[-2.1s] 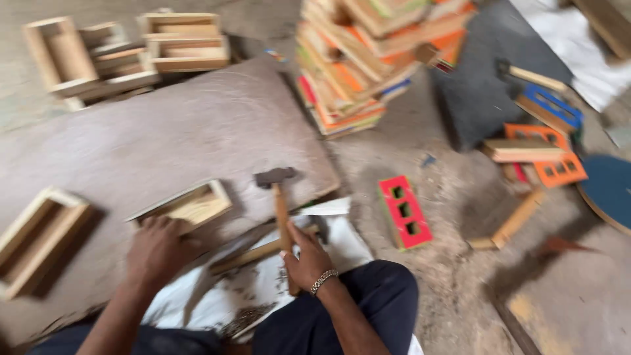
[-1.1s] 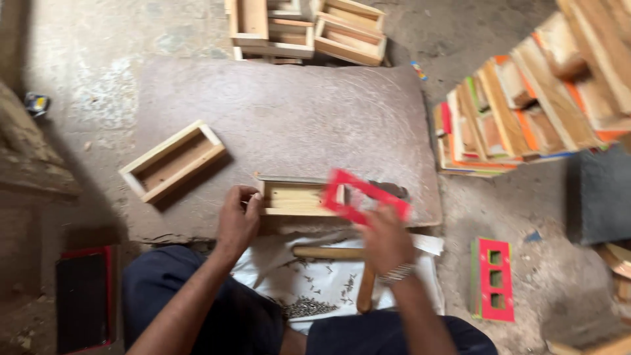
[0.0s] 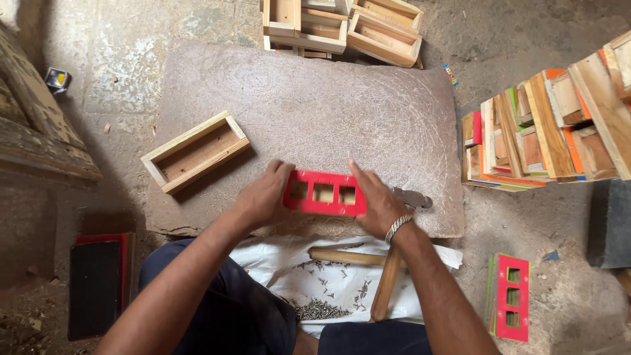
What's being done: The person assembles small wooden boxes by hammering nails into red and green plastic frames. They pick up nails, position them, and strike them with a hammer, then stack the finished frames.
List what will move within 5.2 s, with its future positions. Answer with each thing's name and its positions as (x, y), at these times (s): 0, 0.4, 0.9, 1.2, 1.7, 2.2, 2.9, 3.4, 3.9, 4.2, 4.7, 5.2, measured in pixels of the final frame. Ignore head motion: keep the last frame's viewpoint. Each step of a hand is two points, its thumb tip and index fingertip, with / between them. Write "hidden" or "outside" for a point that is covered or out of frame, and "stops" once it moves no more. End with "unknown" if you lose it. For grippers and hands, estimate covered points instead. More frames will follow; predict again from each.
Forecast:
ball-peen hammer with wooden handle: (396, 248) (396, 248) (396, 248) (400, 249) (401, 252) (385, 243) (393, 252) (395, 250) (401, 249) (404, 247) (387, 218) (377, 208)
red plastic frame with three windows: (323, 193) (324, 180) (326, 188) stops
small open wooden box: (323, 198) (323, 184) (326, 193) stops
left hand: (295, 210)/(291, 164) (294, 201)/(284, 174) (290, 194)/(273, 171) (314, 314)/(321, 302) (328, 318)/(331, 314) (330, 235)/(334, 233) (340, 231)/(345, 227) (341, 175)/(348, 170) (350, 173)/(349, 168) (350, 175)/(351, 172) (348, 174)/(351, 152) (347, 174)/(339, 146)
right hand: (360, 215)/(351, 156) (348, 211)/(387, 161) (358, 221)/(396, 177) (372, 289)/(419, 256) (384, 289)/(405, 267) (361, 289)/(377, 268) (372, 288)/(387, 261) (375, 287)/(389, 261) (392, 272)/(386, 255) (392, 262)/(391, 253) (375, 258)/(395, 226) (370, 250)/(386, 217)

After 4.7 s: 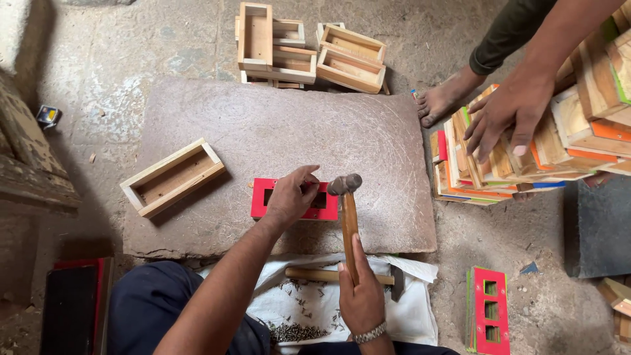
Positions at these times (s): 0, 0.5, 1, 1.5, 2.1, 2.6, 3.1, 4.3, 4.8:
ball-peen hammer with wooden handle: (350, 225) (342, 216) (346, 219) (340, 214) (344, 218) (382, 284) (380, 290) (382, 289) (386, 280)
left hand: (316, 186)/(318, 166) (315, 186)/(307, 161) (314, 189)/(300, 154) (306, 184)/(299, 156) (306, 185)/(299, 162) (285, 202)/(281, 160) (264, 230)/(270, 170) (300, 282)/(301, 280) (284, 184)/(284, 180)
right hand: (341, 264)/(359, 232) (338, 257)/(352, 225) (341, 257)/(355, 224) (337, 257)/(351, 224) (338, 254)/(354, 225) (368, 310)/(391, 286) (372, 307)/(388, 281) (374, 305)/(389, 278) (377, 300)/(393, 275)

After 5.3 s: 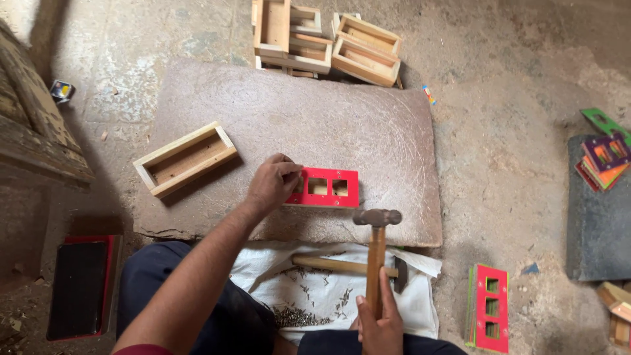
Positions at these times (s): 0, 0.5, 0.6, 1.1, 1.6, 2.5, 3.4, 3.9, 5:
ball-peen hammer with wooden handle: (376, 260) (333, 213) (329, 208) (322, 200) (331, 198) (316, 191) (388, 267) (388, 266) (352, 233)
red plastic frame with three windows: (317, 186) (317, 186) (317, 186) (317, 186) (317, 186) (317, 186) (311, 177) (307, 188) (326, 209)
left hand: (299, 177)/(301, 171) (296, 171)/(296, 152) (296, 172)/(290, 147) (295, 171)/(283, 142) (295, 172)/(281, 142) (282, 169)/(276, 144) (314, 204)/(302, 170) (291, 210)/(308, 178) (324, 215)/(314, 197)
right hand: (360, 299)/(384, 269) (328, 257)/(342, 221) (323, 247)/(335, 213) (322, 243)/(330, 207) (326, 243)/(337, 209) (315, 238)/(323, 203) (368, 288)/(395, 264) (372, 284)/(398, 263) (345, 283)/(362, 245)

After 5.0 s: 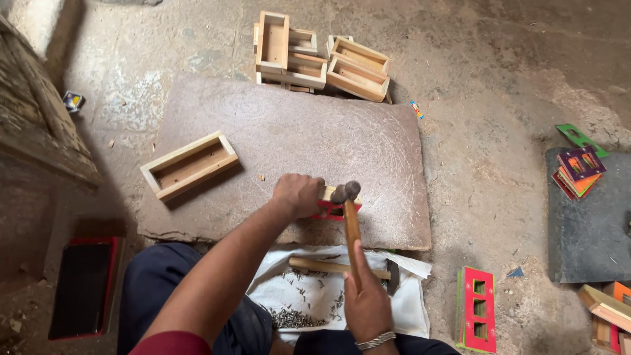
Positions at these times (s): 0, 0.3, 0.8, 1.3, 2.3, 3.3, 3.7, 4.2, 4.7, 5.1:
ball-peen hammer with wooden handle: (352, 229) (373, 251) (375, 259) (369, 268) (373, 254) (349, 213) (350, 210) (359, 212) stops
red plastic frame with three windows: (327, 210) (320, 195) (308, 193) stops
small open wooden box: (325, 200) (320, 197) (307, 197) stops
left hand: (325, 214)/(316, 198) (322, 213)/(321, 172) (320, 261)/(322, 243) (303, 341)/(307, 333) (329, 182)/(333, 179) (327, 182)/(331, 161) (328, 183)/(324, 156) (325, 181)/(319, 154) (318, 178)/(315, 157) (318, 179)/(315, 159)
right hand: (345, 275)/(361, 240) (360, 283)/(381, 255) (362, 274)/(385, 250) (355, 284)/(376, 259) (367, 279)/(364, 262) (344, 254)/(366, 231) (345, 253)/(367, 228) (352, 251)/(375, 228) (346, 247)/(359, 245) (348, 247)/(359, 248)

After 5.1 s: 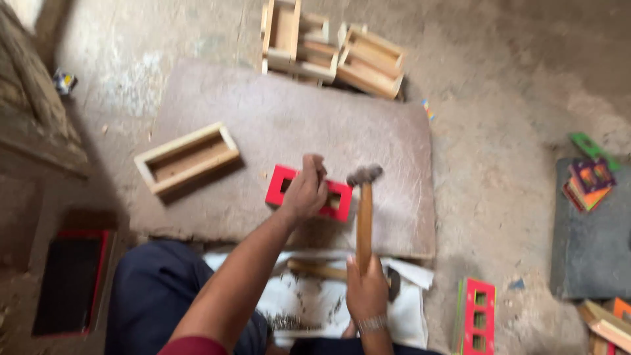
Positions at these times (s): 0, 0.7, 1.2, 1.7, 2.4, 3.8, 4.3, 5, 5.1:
ball-peen hammer with wooden handle: (365, 221) (382, 273) (382, 272) (381, 267) (383, 265) (325, 213) (327, 210) (328, 202) (336, 208)
left hand: (325, 182)/(322, 161) (291, 351)/(297, 332) (293, 334)/(296, 332) (303, 323)/(303, 314) (297, 171)/(303, 170) (297, 176)/(289, 158) (295, 174)/(286, 155) (287, 172)/(282, 161) (288, 167)/(284, 162)
right hand: (353, 256)/(364, 257) (370, 292)/(362, 294) (373, 290)/(363, 289) (373, 288)/(364, 288) (372, 285)/(364, 286) (321, 254)/(340, 234) (324, 251)/(341, 230) (320, 242)/(336, 227) (320, 248)/(339, 234)

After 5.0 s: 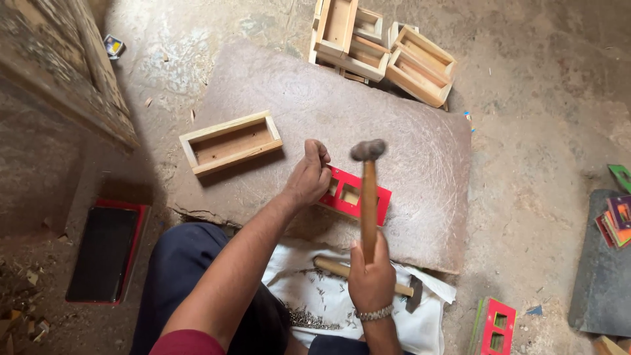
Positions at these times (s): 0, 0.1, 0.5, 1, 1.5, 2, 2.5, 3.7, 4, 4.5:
ball-peen hammer with wooden handle: (369, 201) (377, 209) (386, 243) (401, 259) (399, 252) (386, 256) (403, 258) (416, 246) (404, 233) (382, 289)
red plastic frame with three windows: (350, 195) (350, 195) (350, 193) (385, 177) (513, 209) (491, 216) stops
small open wooden box: (349, 199) (349, 199) (348, 197) (382, 184) (511, 216) (485, 215) stops
small open wooden box: (336, 23) (336, 23) (336, 23) (336, 23) (336, 23) (329, 24) (341, 191) (342, 205) stops
left hand: (327, 163)/(323, 152) (328, 158)/(325, 153) (334, 171)/(333, 156) (378, 198)/(386, 152) (492, 184)/(486, 140) (318, 67)/(322, 60) (358, 203)/(366, 188) (336, 201)/(335, 197) (334, 206)/(336, 197) (321, 218)/(314, 192)
right hand: (357, 241)/(373, 227) (356, 247)/(376, 235) (368, 279)/(374, 273) (385, 271)/(378, 266) (377, 272)/(369, 265) (360, 281)/(357, 270) (388, 276)/(378, 268) (397, 275)/(413, 263) (387, 271)/(404, 259) (364, 323)/(372, 310)

